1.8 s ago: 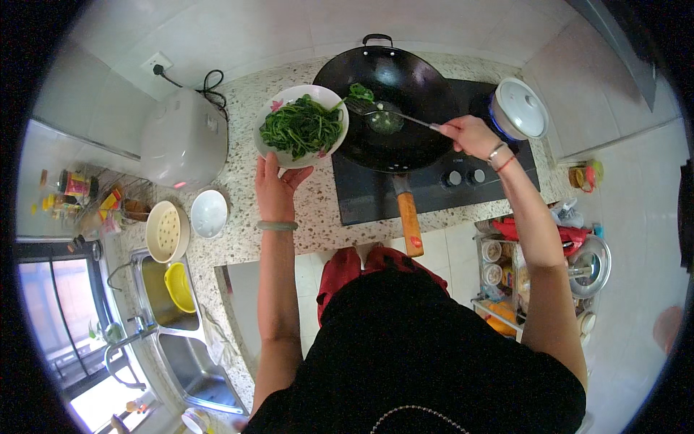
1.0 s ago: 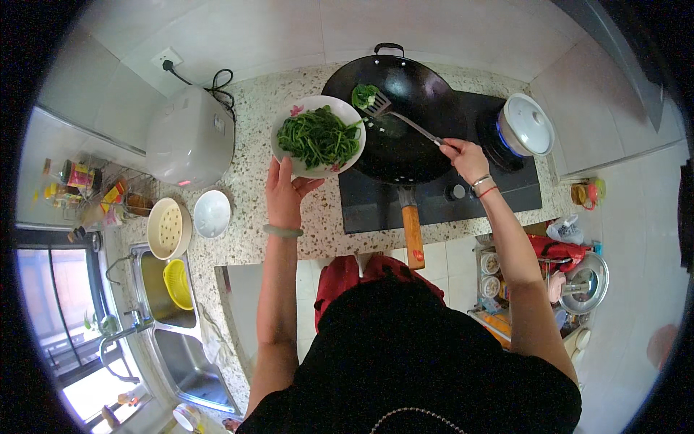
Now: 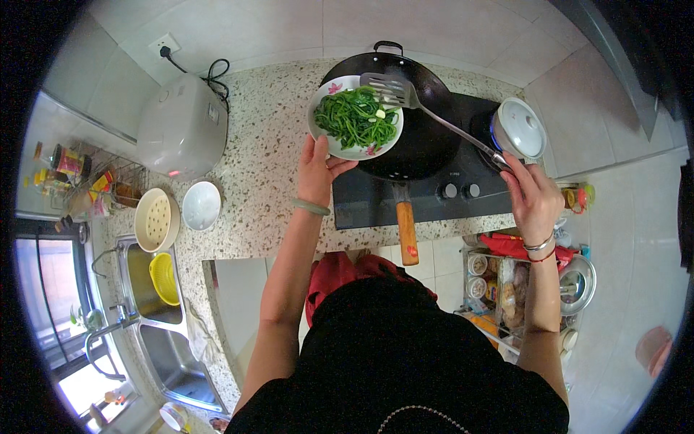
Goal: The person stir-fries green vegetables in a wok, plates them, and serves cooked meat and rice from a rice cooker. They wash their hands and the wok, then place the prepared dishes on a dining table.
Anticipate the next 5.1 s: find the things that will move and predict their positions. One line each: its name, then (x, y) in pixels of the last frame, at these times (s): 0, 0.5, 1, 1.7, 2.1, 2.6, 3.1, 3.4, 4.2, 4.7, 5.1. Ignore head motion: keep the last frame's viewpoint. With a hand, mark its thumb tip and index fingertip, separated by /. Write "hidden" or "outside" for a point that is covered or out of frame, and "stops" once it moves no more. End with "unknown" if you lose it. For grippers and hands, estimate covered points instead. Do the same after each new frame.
white floral bowl of greens: (356, 117) (352, 121) (342, 124) (305, 138) (287, 169) (297, 176) stops
slotted metal spatula: (447, 125) (445, 123) (435, 128) (431, 125) (411, 142) (412, 144) (425, 150) (418, 154) (420, 150) (448, 150) (438, 170)
black wok with wooden handle: (390, 116) (390, 116) (390, 116) (390, 116) (390, 116) (390, 116) (390, 116) (390, 116) (390, 118) (389, 125) (381, 137)
left hand: (324, 137)/(329, 128) (320, 141)/(326, 131) (310, 146)/(317, 134) (281, 167)/(284, 154) (274, 193)/(271, 182) (285, 197)/(280, 189) (285, 198)/(282, 192) (283, 203)/(274, 203) (417, 206)/(416, 218) (421, 227)/(412, 230) (412, 252)/(401, 256)
right hand: (509, 175)/(510, 157) (502, 180)/(507, 162) (494, 183)/(496, 166) (467, 186)/(467, 172) (443, 187)/(444, 185) (440, 186)/(442, 191) (460, 182)/(463, 171) (450, 181)/(452, 172) (443, 197)/(449, 195) (482, 187)/(487, 175) (479, 199)/(480, 183)

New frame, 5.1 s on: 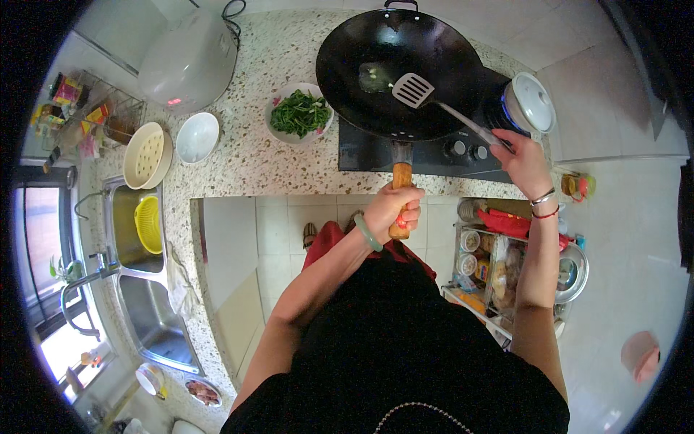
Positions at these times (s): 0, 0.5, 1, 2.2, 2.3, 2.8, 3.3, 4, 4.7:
slotted metal spatula: (455, 114) (430, 105) (400, 100) (361, 103) (350, 105) (353, 113) (439, 96) (438, 95) (440, 102)
black wok with wooden handle: (399, 76) (369, 95) (359, 93) (363, 79) (363, 79) (373, 85) (392, 66) (407, 59) (408, 64)
left hand: (423, 192)/(411, 196) (394, 227)/(383, 229) (376, 237)/(372, 234) (372, 236)/(365, 230) (372, 237)/(365, 231) (378, 239)/(372, 235) (404, 189)/(392, 191) (431, 162)/(420, 162) (446, 166)/(437, 169)
right hand: (495, 147)/(496, 133) (468, 131)/(467, 115) (434, 129)/(436, 111) (382, 126)/(383, 108) (372, 128)/(375, 114) (383, 136)/(388, 123) (475, 149)/(465, 127) (470, 140)/(465, 120) (469, 144)/(466, 125)

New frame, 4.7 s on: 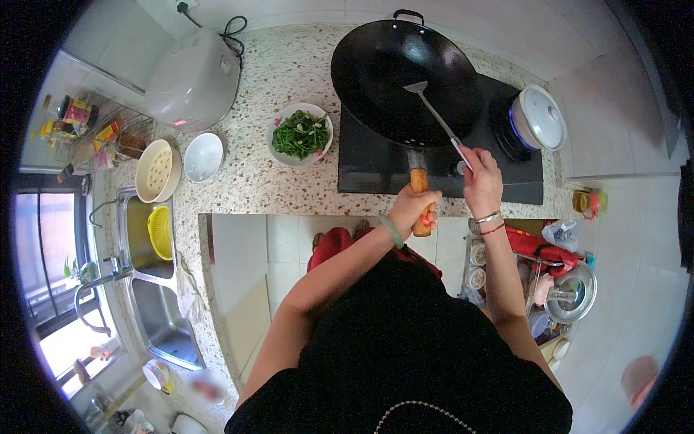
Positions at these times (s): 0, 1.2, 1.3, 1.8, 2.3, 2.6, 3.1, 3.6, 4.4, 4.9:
white floral bowl of greens: (300, 135) (305, 136) (305, 140) (334, 217) (427, 362) (429, 406) outside outside outside outside
slotted metal spatula: (440, 122) (453, 131) (453, 131) (453, 131) (453, 131) (453, 131) hidden hidden hidden hidden
left hand: (441, 192)/(433, 194) (276, 114)/(286, 115) (273, 117)/(284, 118) (308, 199)/(318, 189) (438, 347)/(438, 341) (447, 398)/(445, 395) outside outside outside outside
right hand: (468, 168)/(465, 147) (352, 144)/(336, 141) (351, 147)/(334, 145) (375, 241)/(363, 230) (426, 385)/(427, 374) (415, 424)/(420, 415) outside outside outside outside

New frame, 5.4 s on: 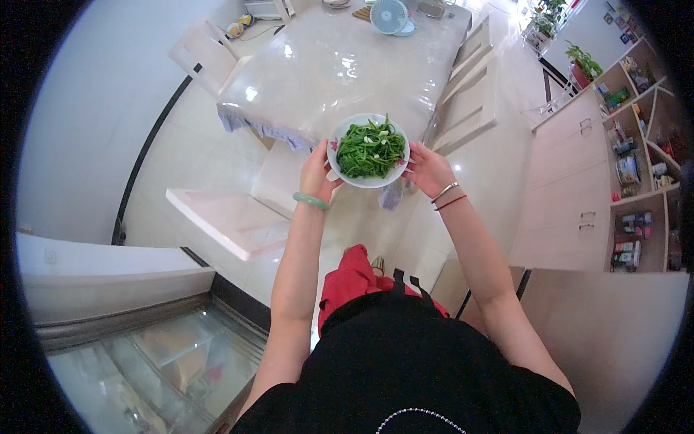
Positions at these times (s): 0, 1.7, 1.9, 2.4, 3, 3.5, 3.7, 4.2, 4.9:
white floral bowl of greens: (369, 150) (365, 91) stops
light blue desk fan: (389, 15) (389, 15) (389, 15) (389, 15) (400, 10) (393, 4) (392, 1) outside outside
slatted wooden trivet: (363, 13) (363, 13) (363, 13) (363, 13) (369, 14) (362, 47) (370, 49) stops
left hand: (324, 140)/(334, 140) (342, 69)/(339, 69) (354, 54)/(351, 52) (377, 30)/(376, 24) (372, 32)/(371, 24) (359, 67)/(362, 59) (376, 57)/(377, 50) (358, 4)/(362, 8) (355, 12)/(349, 6)
right hand: (419, 142)/(402, 143) (390, 64)/(387, 68) (387, 52)/(384, 56) (399, 41)/(396, 46) (415, 45)/(417, 47) (412, 37)/(412, 36) (412, 33)/(412, 34) (399, 23)/(398, 24) (383, 12)/(388, 11)

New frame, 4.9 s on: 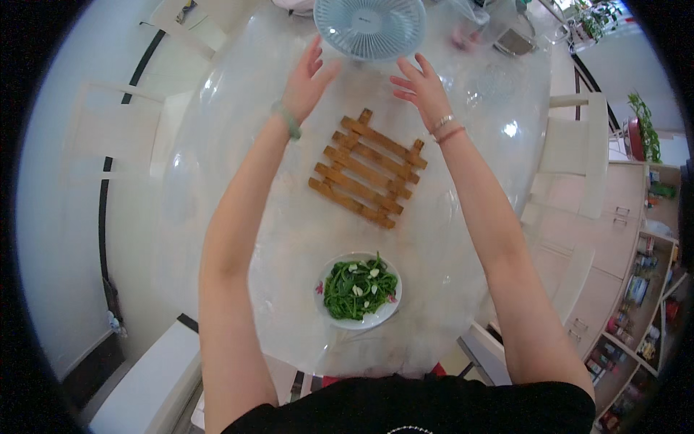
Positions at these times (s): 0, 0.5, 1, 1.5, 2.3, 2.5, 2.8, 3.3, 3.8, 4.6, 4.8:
white floral bowl of greens: (358, 291) (358, 291) (358, 291) (360, 293) outside outside outside hidden hidden hidden hidden
slatted wooden trivet: (368, 168) (397, 164) (404, 186) (404, 186) (404, 186) (404, 186) (404, 186) hidden hidden hidden hidden
left hand: (335, 68)/(324, 45) (367, 198)/(387, 166) (347, 205)/(343, 176) (324, 293)/(320, 275) outside outside outside outside outside outside outside
right hand: (401, 65)/(407, 54) (400, 218)/(404, 173) (417, 224)/(416, 203) (404, 256)/(397, 257) outside outside outside outside outside outside outside

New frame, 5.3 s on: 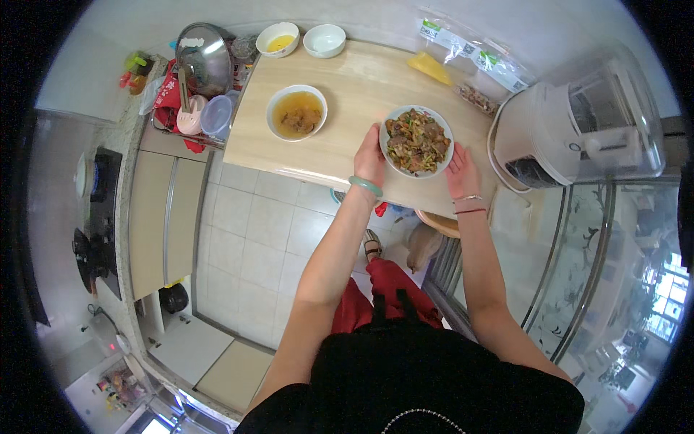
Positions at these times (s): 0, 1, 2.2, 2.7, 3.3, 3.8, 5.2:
slotted metal spatula: hidden hidden (97, 248) (97, 248) (97, 248) (100, 243) (90, 264)
black wok with wooden handle: (86, 257) (86, 257) (86, 257) (86, 257) (86, 257) (90, 261) (87, 274)
white bowl of stir-fried meat: (416, 141) (169, 268) (133, 314) (136, 300) (124, 305) stops
left hand: (375, 126)/(383, 121) (181, 272)/(182, 253) (142, 328)/(139, 324) (142, 313)/(139, 308) (127, 311)/(126, 309) (104, 276)/(112, 267) (104, 284)/(107, 286)
right hand: (468, 147)/(454, 143) (220, 222)/(218, 208) (130, 295)/(129, 293) (133, 286)/(134, 283) (113, 294)/(113, 290) (103, 246)/(99, 238) (88, 263)/(91, 265)

